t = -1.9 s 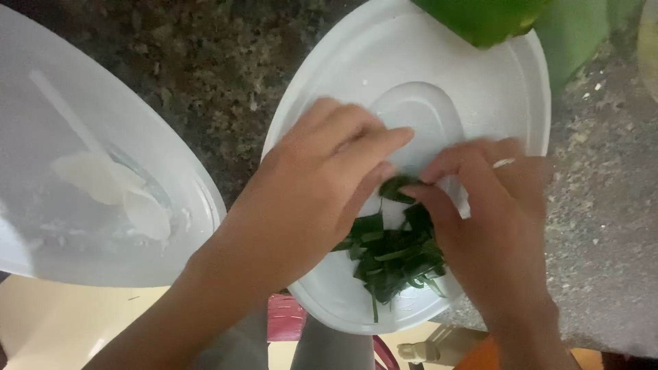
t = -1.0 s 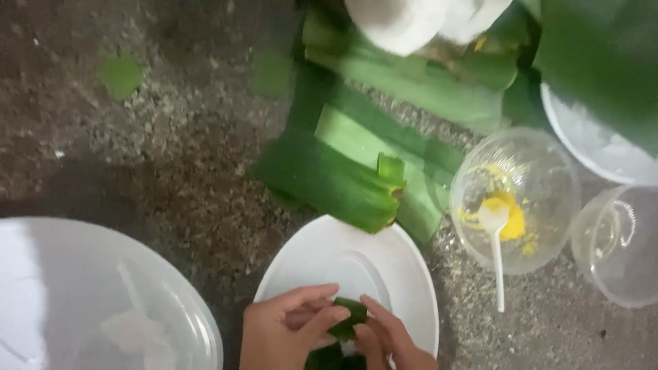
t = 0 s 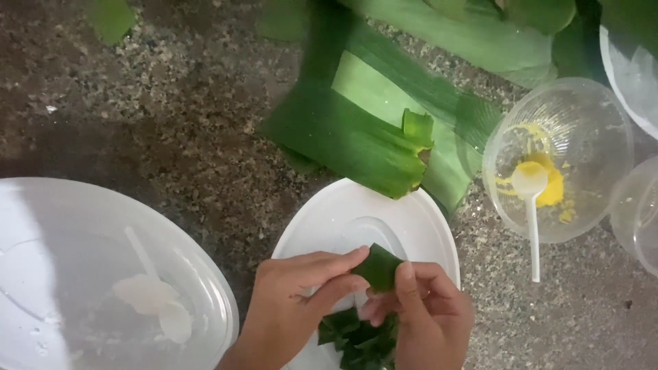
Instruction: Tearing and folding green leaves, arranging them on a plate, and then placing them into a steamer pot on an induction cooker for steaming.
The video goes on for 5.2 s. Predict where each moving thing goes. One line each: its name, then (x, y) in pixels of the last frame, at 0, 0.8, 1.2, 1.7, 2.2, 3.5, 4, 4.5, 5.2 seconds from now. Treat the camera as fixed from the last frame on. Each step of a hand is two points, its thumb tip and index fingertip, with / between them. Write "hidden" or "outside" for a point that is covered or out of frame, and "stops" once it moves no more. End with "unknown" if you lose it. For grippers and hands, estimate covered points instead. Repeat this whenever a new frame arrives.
small folded leaf packet: (378, 268) (382, 253) (383, 249) (385, 242) (386, 242) (383, 288) (375, 270) (374, 270) (374, 289)
left hand: (358, 277)/(364, 248) (360, 264)/(362, 248) (365, 260)/(363, 241) (363, 254)/(365, 229) (370, 249)/(370, 227) (354, 273)/(370, 268) (348, 260)/(364, 265) (360, 260)/(362, 247) (364, 270)/(370, 278)
right hand: (405, 263)/(385, 277) (394, 268)/(398, 238) (388, 267)/(398, 242) (395, 258)/(398, 234) (382, 268)/(401, 245) (389, 284)/(383, 276) (373, 285)/(370, 273) (371, 288)/(375, 276) (382, 267)/(378, 273)

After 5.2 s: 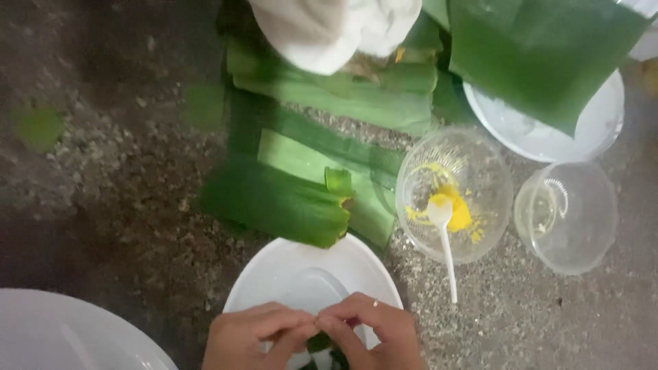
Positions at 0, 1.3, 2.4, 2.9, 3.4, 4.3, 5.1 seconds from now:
small folded leaf packet: (319, 340) (311, 338) (288, 355) (301, 363) outside (285, 366) (271, 298)
banana leaf piece with yellowed ragged end: (276, 201) (262, 195) (311, 284) (353, 61) (320, 109) stops
long pale green banana leaf piece: (314, 166) (314, 166) (314, 166) (314, 166) (314, 166) (396, 24) (294, 344)
left hand: (308, 323)/(316, 330) (304, 332)/(312, 321) (285, 332)/(300, 319) (295, 342)/(313, 330) (293, 356)/(310, 344) (277, 351)/(293, 334) (283, 316)/(295, 306)
right hand: (322, 317)/(320, 324) (290, 251)/(301, 203) (360, 272)/(357, 268) (429, 67)/(428, 57) (278, 119)/(278, 113) outside/(457, 39) (327, 319)/(310, 328)

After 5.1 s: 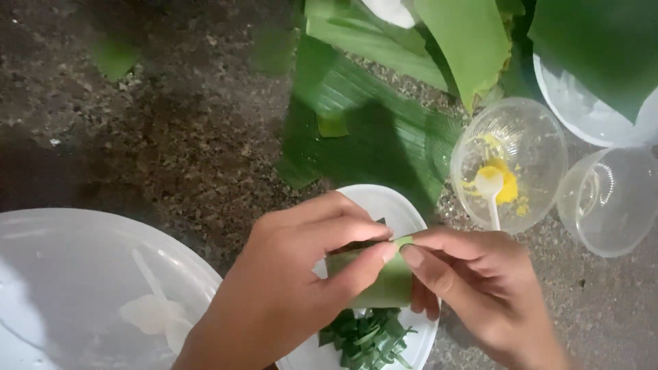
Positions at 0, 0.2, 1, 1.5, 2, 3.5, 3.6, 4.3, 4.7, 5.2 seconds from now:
small folded leaf packet: (368, 234) hidden hidden hidden hidden (147, 251) hidden hidden hidden (396, 351)
long pale green banana leaf piece: (378, 280) (369, 278) (361, 296) (361, 304) (377, 309) (269, 324) (336, 246) outside outside hidden
thin leaf strip: hidden hidden hidden hidden hidden (478, 326) (511, 333) (494, 340) (477, 346) (440, 360)
left hand: (384, 250)/(388, 244) (387, 246)/(392, 249) (373, 253)/(376, 260) (373, 255)/(376, 259) (381, 272)/(387, 276) (140, 217)/(140, 318) unknown
right hand: (412, 260)/(390, 268) (403, 268)/(384, 261) (393, 262)/(386, 246) (394, 269)/(392, 263) (408, 272)/(401, 282) (543, 356)/(544, 368) (577, 365)/outside unknown

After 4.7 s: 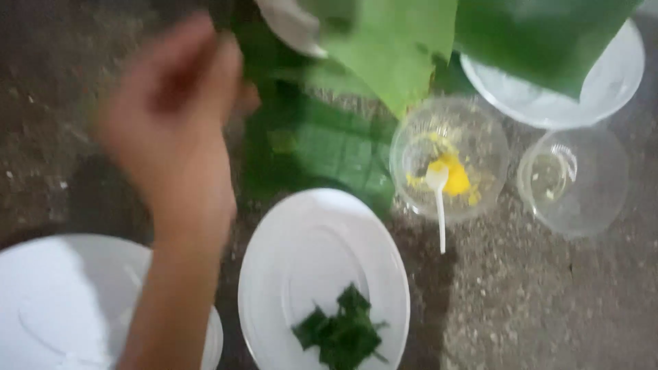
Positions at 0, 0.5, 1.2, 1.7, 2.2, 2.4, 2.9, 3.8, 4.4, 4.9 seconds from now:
small folded leaf packet: hidden (322, 343) (300, 350) (315, 331) (323, 344) (320, 337) (314, 329) (310, 324) (306, 316) (303, 311)
thin leaf strip: (422, 339) (350, 346) (347, 323) (310, 361) (316, 366) (321, 344) (316, 310) (316, 298) (330, 290) (307, 316)
left hand: (238, 74)/(215, 44) (328, 349)/(329, 330) (318, 351)/(314, 340) (303, 323)/(303, 314) (313, 336)/(308, 340) (315, 345)/(309, 345) (308, 340)/(307, 325) (299, 328)/(302, 315) (300, 322)/(310, 306) (289, 316)/(290, 301)
right hand: (580, 344)/(572, 348) (397, 357)/(381, 354) (383, 306)/(362, 307) outside/(322, 341) outside (317, 360)/(319, 345) (325, 325)/(326, 313) (323, 305)/(320, 301) (323, 297)/(317, 303) (313, 315)/(314, 313)

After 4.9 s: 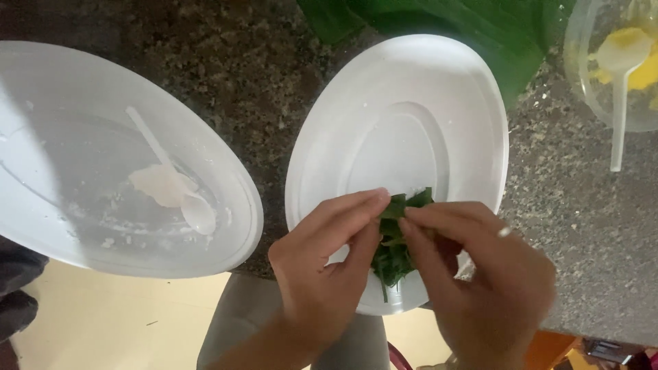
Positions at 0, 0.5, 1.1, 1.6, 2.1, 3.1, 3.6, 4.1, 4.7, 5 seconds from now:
small folded leaf packet: (394, 213) (400, 204) (406, 191) (403, 188) (397, 198) (380, 187) (384, 184) (385, 180) (389, 187) (394, 186)
thin leaf strip: (399, 221) (405, 211) (413, 197) (399, 200) (421, 198) (385, 193) (391, 207) (393, 197) (398, 196) (403, 196)
left hand: (370, 216)/(383, 198) (377, 206)/(387, 194) (391, 200)/(389, 192) (385, 197)/(386, 193) (380, 204)/(390, 201) (382, 194)/(385, 195) (379, 186)/(383, 185) (376, 174)/(382, 168) (372, 172)/(375, 167) (374, 167)/(376, 163)
right hand: (405, 221)/(409, 218) (423, 203)/(417, 217) (418, 191)/(413, 217) (398, 198)/(399, 225) (409, 205)/(405, 226) (394, 212)/(396, 211) (403, 214)/(411, 211) (399, 218)/(409, 209) (421, 222)/(422, 225) (424, 222)/(426, 227)

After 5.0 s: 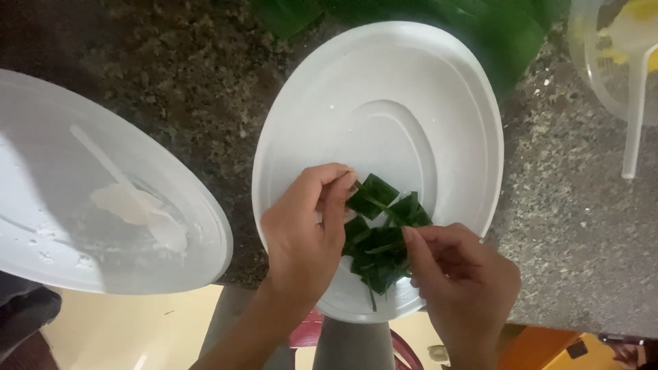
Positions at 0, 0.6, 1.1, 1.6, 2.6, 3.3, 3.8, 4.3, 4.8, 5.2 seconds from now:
small folded leaf packet: (372, 196) (367, 181) (376, 176) (378, 174) (373, 176) (364, 171) (360, 168) (367, 169) (372, 169) (375, 167)
thin leaf strip: (382, 208) (383, 192) (387, 186) (391, 181) (381, 181) (372, 181) (375, 182) (377, 184) (379, 185) (383, 174)
left hand: (346, 180)/(349, 173) (352, 176)/(352, 171) (349, 167)/(355, 175) (357, 164)/(362, 179) (366, 190)/(366, 176) (359, 186)/(364, 178) (362, 187)/(364, 181) (360, 187)/(364, 179) (361, 183)/(366, 187) (364, 182)/(371, 181)
right hand: (408, 234)/(411, 238) (417, 217)/(420, 210) (428, 206)/(430, 211) (426, 201)/(429, 208) (396, 154)/(390, 144) (385, 170)/(375, 166) (377, 175)/(372, 171) (391, 175)/(384, 182) (398, 177)/(394, 181) (398, 176)/(397, 174)

